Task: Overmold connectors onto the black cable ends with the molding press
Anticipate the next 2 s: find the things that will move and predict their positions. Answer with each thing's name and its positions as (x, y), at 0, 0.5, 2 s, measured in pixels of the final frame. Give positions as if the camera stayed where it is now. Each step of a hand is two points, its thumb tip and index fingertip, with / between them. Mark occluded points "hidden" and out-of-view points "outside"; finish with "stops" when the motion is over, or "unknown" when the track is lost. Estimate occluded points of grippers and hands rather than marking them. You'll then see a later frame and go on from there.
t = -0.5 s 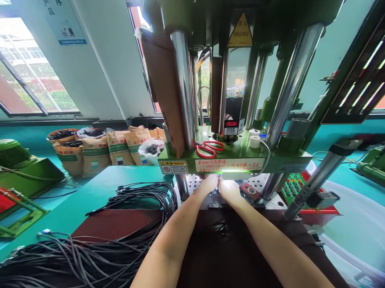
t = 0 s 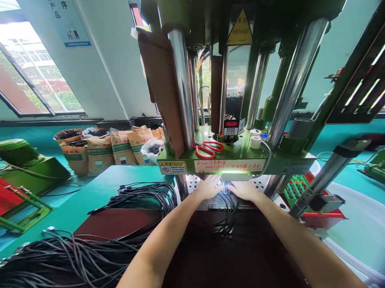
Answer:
right hand: (229, 185)/(230, 183) (227, 181)/(228, 180) (232, 182)/(228, 192)

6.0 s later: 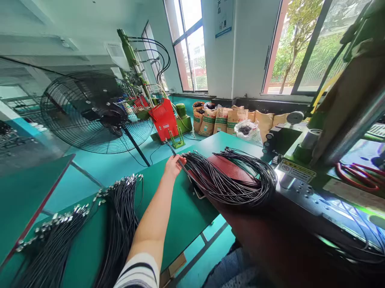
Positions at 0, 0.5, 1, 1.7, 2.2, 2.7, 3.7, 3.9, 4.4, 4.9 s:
bunch of black cables: (179, 160) outside outside outside outside outside outside outside outside outside
left hand: (180, 153)/(180, 157) outside outside outside outside outside outside outside outside outside

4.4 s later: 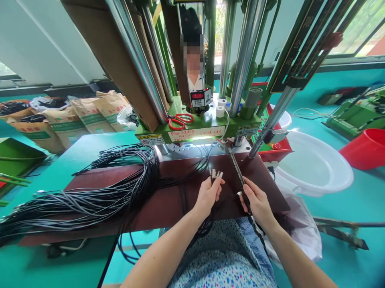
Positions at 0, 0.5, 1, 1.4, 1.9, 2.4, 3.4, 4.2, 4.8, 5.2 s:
bunch of black cables: (211, 196) (218, 197) (212, 200) (214, 201) (214, 202) (209, 207) (206, 208) (210, 206) (206, 206) (210, 204)
metal connector holder bar: (238, 174) (232, 173) (231, 171) (228, 173) (226, 176) (229, 174) (227, 176) stops
left hand: (223, 178)/(224, 184) (234, 188)/(229, 193) (222, 178)/(221, 182) (231, 181)/(223, 187) (229, 182)/(222, 186) (212, 170)/(212, 176) (209, 169)/(210, 175) (216, 174)/(214, 182) (199, 167)/(203, 170) (210, 174)/(210, 182)
right hand: (244, 184)/(240, 176) (240, 187)/(235, 178) (240, 187)/(235, 178) (239, 189)/(234, 180) (235, 191)/(232, 180) (238, 189)/(234, 180) (237, 189)/(233, 181) stops

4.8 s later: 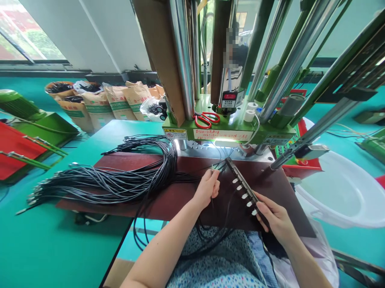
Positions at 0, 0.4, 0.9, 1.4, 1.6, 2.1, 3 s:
bunch of black cables: (220, 211) (224, 210) (225, 211) (236, 210) (237, 207) (236, 198) (236, 198)
metal connector holder bar: (245, 186) (242, 185) (239, 189) (256, 183) (250, 179) stops
left hand: (219, 169)/(222, 173) (229, 179)/(228, 187) (226, 180)/(224, 188) (219, 180)/(221, 180) (212, 170)/(213, 171) (231, 158)/(223, 162) (236, 153)/(232, 153)
right hand: (258, 202)/(251, 192) (256, 203)/(249, 193) (251, 207)/(245, 193) (267, 199)/(267, 192) (262, 194)/(265, 195) (270, 186)/(268, 191) (270, 187)/(269, 192)

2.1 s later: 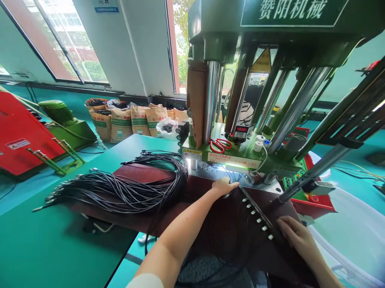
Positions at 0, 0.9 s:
left hand: (239, 184)/(231, 187) (243, 179)/(240, 179)

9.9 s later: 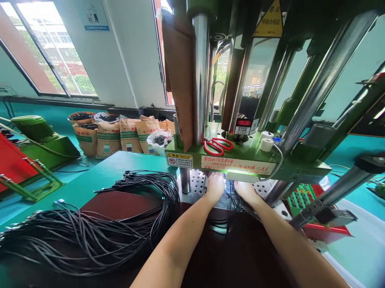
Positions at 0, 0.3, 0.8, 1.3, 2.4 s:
left hand: (219, 179)/(221, 178) (224, 176)/(224, 177) (226, 178)/(226, 178) stops
right hand: (232, 178)/(231, 175) (229, 175)/(230, 173) (225, 177)/(227, 175) (223, 174)/(225, 171) (232, 179)/(230, 180)

